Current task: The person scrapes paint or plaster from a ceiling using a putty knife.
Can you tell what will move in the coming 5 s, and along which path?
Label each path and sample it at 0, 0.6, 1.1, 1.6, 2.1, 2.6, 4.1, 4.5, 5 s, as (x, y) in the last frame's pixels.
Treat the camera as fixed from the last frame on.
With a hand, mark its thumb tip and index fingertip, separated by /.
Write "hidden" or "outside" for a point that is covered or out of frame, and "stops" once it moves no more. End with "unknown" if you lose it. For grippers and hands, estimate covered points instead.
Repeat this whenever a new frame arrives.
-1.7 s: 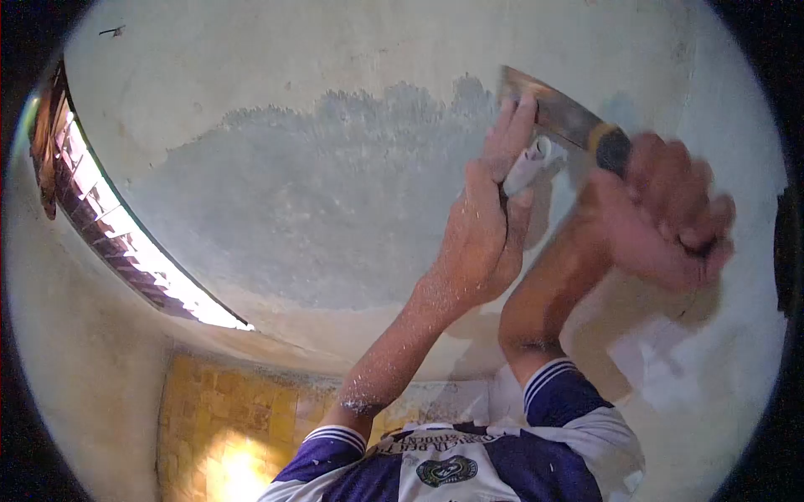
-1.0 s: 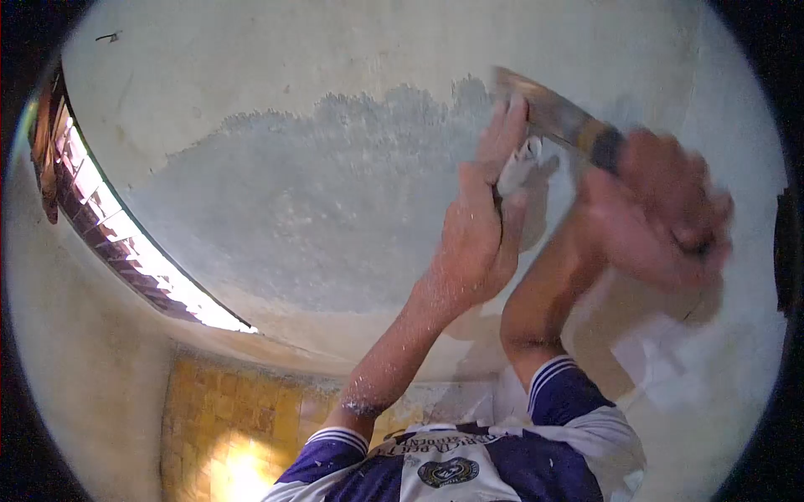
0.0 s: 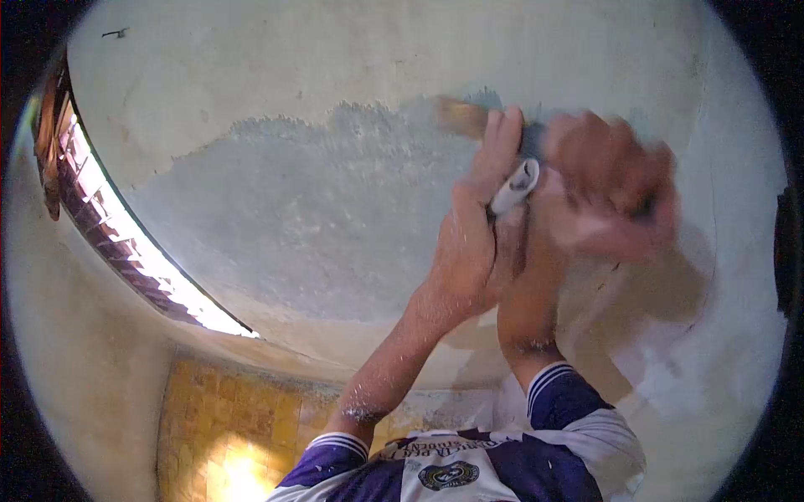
putty knife with black and yellow handle: (523, 134) (606, 166) (620, 164) (614, 154) (621, 149) (571, 135) (513, 130) (531, 138) (580, 146)
rolled piece of sandpaper: (515, 187) (524, 190) (524, 188) (518, 186) (526, 184) (506, 180) (494, 179) (482, 184) (496, 193)
left hand: (514, 207)/(503, 155) (520, 208)/(509, 146) (520, 207)/(511, 137) (518, 209)/(506, 141) (526, 209)/(518, 140) (501, 207)/(490, 160) (493, 197)/(481, 137) (479, 201)/(462, 130) (502, 200)/(489, 136)
right hand: (684, 186)/(624, 212) (738, 295)/(694, 289) (734, 288)/(702, 289) (741, 291)/(704, 277) (741, 260)/(701, 251) (731, 247)/(682, 247) (683, 197)/(632, 210) (670, 213)/(621, 223) (708, 259)/(659, 250)

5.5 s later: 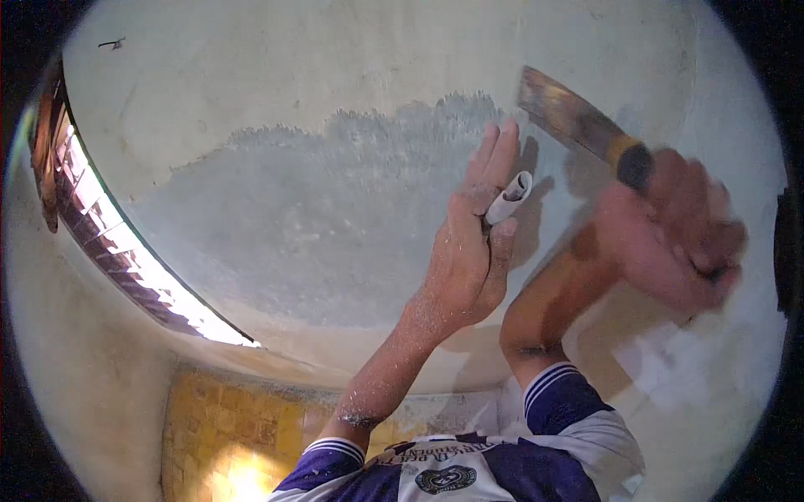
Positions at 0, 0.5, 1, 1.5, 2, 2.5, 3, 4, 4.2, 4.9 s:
putty knife with black and yellow handle: (613, 147) (587, 158) (520, 212) (505, 231) (474, 190) (453, 186) (455, 173) (464, 189) (466, 190) (484, 164)
rolled piece of sandpaper: (507, 198) (498, 201) (489, 223) (486, 240) (446, 193) (418, 190) (425, 176) (437, 180) (439, 184) (459, 148)
left hand: (505, 217)/(495, 148) (499, 212)/(489, 156) (489, 243)/(485, 204) (485, 251)/(488, 211) (458, 215)/(437, 170) (440, 206)/(410, 172) (446, 197)/(426, 147) (451, 193)/(432, 155) (451, 197)/(432, 159) (462, 178)/(448, 149)
right hand: (737, 258)/(697, 247) (719, 250)/(677, 252) (557, 285)/(551, 256) (497, 285)/(519, 255) (486, 251)/(494, 222) (467, 248)/(475, 227) (468, 230)/(475, 211) (488, 240)/(486, 210) (488, 248)/(486, 220) (503, 220)/(500, 198)

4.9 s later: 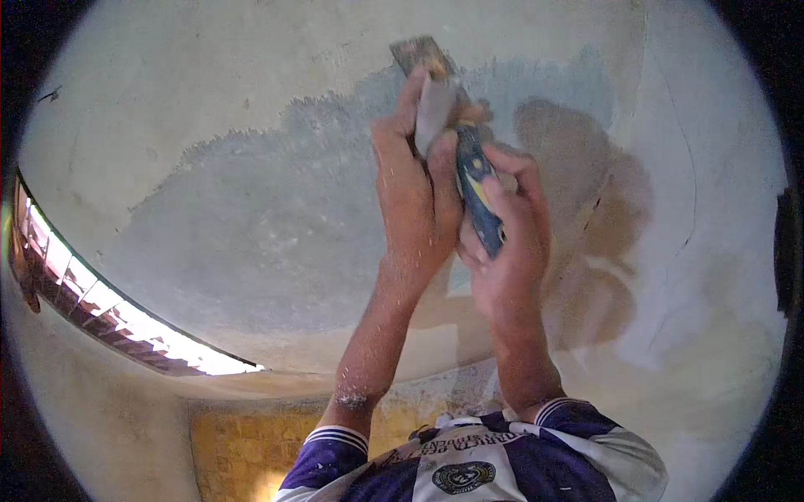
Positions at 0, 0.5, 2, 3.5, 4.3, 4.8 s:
putty knife with black and yellow handle: (464, 125) (482, 154) (508, 153) (534, 141) (537, 173) (564, 226)
rolled piece of sandpaper: (433, 113) (460, 148) (489, 145) (513, 122) (520, 162) (550, 229)
left hand: (444, 144)/(421, 117) (464, 167)/(452, 141) (493, 146)/(474, 115) (520, 140)/(503, 119) (521, 172)/(511, 151) (554, 236)/(549, 220)
right hand: (496, 181)/(485, 159) (502, 207)/(500, 187) (539, 195)/(524, 175) (576, 188)/(555, 170) (556, 221)/(549, 199) (586, 264)/(570, 243)

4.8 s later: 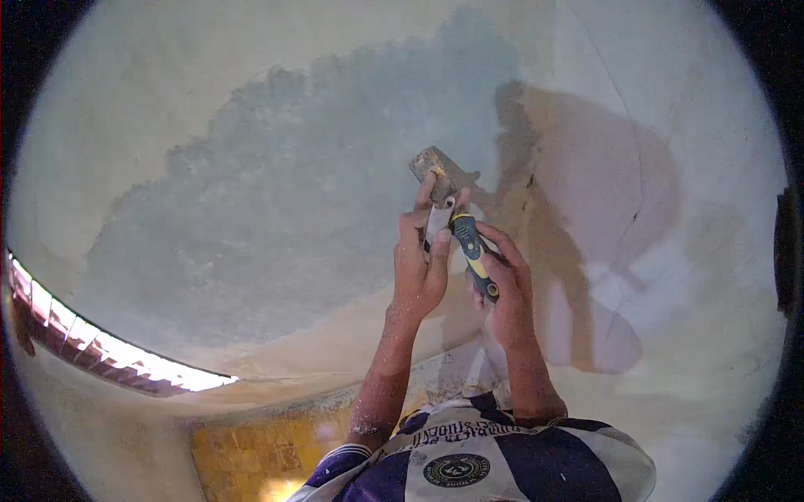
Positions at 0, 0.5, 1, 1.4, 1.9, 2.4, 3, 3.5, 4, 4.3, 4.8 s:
putty knife with black and yellow handle: (459, 215) (524, 196) (539, 185) (536, 180) (541, 179) (542, 182) (559, 188) (546, 178) (542, 184) (536, 171) (529, 168)
rolled piece of sandpaper: (440, 221) (507, 220) (521, 206) (530, 184) (533, 170) (534, 168) (549, 189) (537, 184) (534, 179) (524, 177) (521, 172)
left hand: (444, 229)/(441, 210) (511, 231)/(507, 214) (525, 216)/(522, 198) (532, 192)/(531, 177) (536, 187)/(533, 177) (539, 186)/(531, 175) (551, 206)/(539, 169) (543, 191)/(528, 173) (545, 189)/(539, 179) (533, 185)/(525, 172) (532, 187)/(525, 175)
right hand: (488, 255)/(474, 231) (529, 246)/(536, 208) (553, 221)/(554, 212) (547, 210)/(548, 206) (549, 207)/(548, 205) (552, 207)/(549, 204) (566, 211)/(562, 204) (551, 204)/(547, 199) (550, 208)/(549, 202) (543, 199)/(540, 195) (539, 199)/(538, 196)

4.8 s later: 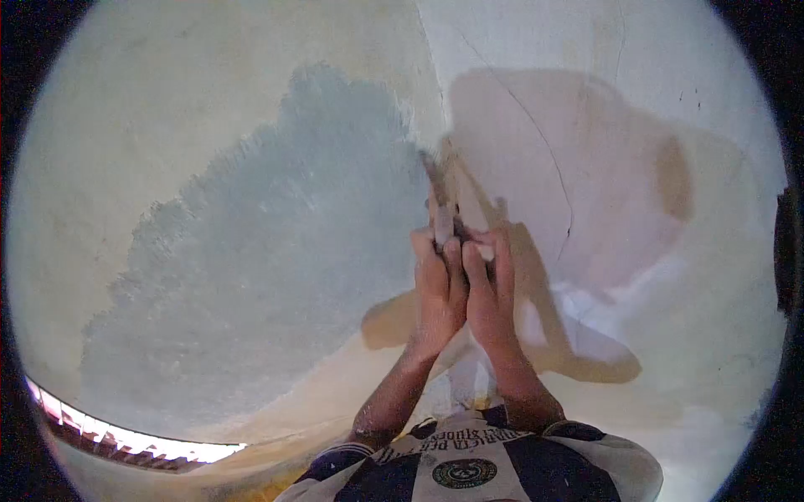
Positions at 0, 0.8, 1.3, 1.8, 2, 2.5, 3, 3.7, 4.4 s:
putty knife with black and yellow handle: (452, 216) (451, 215) (453, 211) (439, 222) (438, 200) (420, 234) (419, 208) (410, 202) (407, 184)
rolled piece of sandpaper: (442, 225) (435, 221) (436, 220) (420, 229) (418, 207) (402, 272) (394, 239) (392, 209) (386, 184)
left hand: (457, 239)/(449, 225) (448, 241)/(441, 227) (452, 240)/(447, 222) (431, 247)/(432, 243) (431, 227)/(427, 216) (411, 282)/(404, 266) (406, 253)/(403, 216) (403, 225)/(407, 206) (400, 203)/(400, 190)
right hand: (470, 246)/(471, 239) (467, 244)/(466, 234) (471, 238)/(468, 232) (452, 248)/(453, 238) (452, 231)/(461, 211) (436, 276)/(441, 241) (427, 250)/(435, 228) (424, 235)/(435, 214) (424, 225)/(435, 210)

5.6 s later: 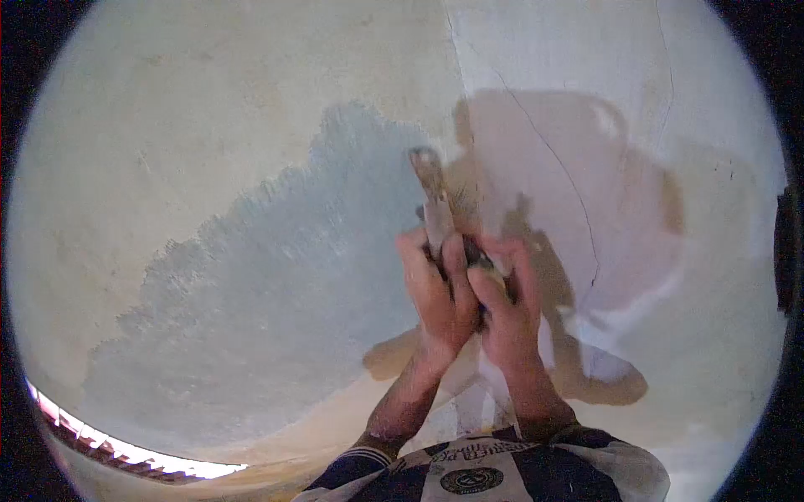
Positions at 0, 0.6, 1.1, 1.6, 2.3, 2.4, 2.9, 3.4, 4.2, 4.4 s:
putty knife with black and yellow handle: (457, 230) (459, 239) (452, 276) (462, 282) (465, 278) (461, 268) (467, 271) (466, 278) (455, 272) (452, 283)
rolled piece of sandpaper: (438, 223) (441, 225) (427, 270) (447, 275) (449, 264) (441, 253) (448, 254) (445, 258) (442, 248) (437, 257)
left hand: (454, 240)/(444, 229) (456, 240)/(449, 229) (437, 286)/(432, 275) (452, 285)/(445, 274) (456, 279)/(448, 270) (452, 262)/(443, 253) (457, 262)/(446, 252) (453, 265)/(439, 252) (446, 264)/(437, 256) (442, 274)/(434, 267)
right hand: (473, 275)/(481, 254) (478, 275)/(484, 255) (458, 346)/(479, 296) (469, 322)/(481, 297) (472, 311)/(478, 294) (471, 306)/(477, 288) (478, 299)/(480, 286) (478, 306)/(477, 294) (473, 301)/(471, 296) (468, 305)/(468, 299)

